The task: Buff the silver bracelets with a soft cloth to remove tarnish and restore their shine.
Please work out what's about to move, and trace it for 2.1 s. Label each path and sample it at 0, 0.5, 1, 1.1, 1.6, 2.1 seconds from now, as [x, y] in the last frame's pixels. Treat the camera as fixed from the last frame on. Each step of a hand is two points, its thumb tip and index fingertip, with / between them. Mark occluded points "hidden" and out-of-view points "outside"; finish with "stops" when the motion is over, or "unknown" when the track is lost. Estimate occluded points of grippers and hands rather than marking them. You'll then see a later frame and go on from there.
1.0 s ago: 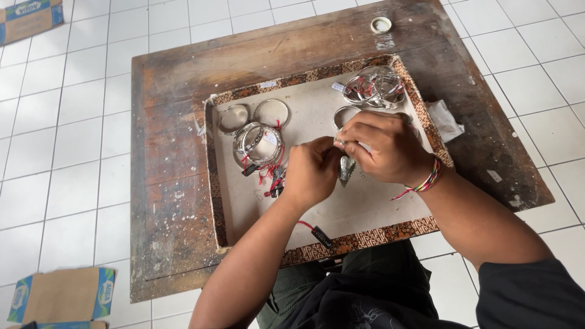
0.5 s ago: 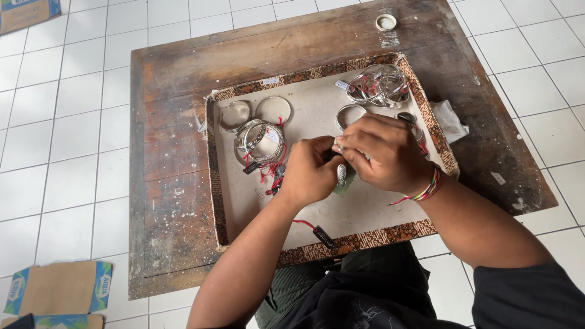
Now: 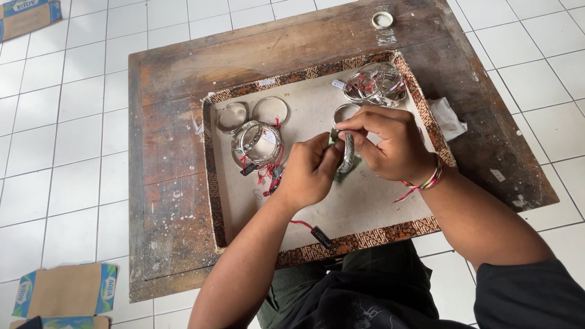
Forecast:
silver cuff bracelet: [347, 152] [340, 150] [325, 137] [321, 136] [319, 137] [311, 128]
green polishing cloth: [344, 160] [340, 158] [328, 141] [321, 130] [322, 140] [318, 125]
left hand: [339, 140]/[333, 162] [333, 141]/[333, 160] [325, 138]/[333, 124] [319, 135]/[312, 111] [322, 137]/[332, 136] [311, 116]/[315, 124]
right hand: [344, 128]/[339, 128] [345, 132]/[337, 124] [329, 162]/[335, 131] [329, 157]/[338, 150] [338, 128]/[332, 121] [331, 140]/[323, 136]

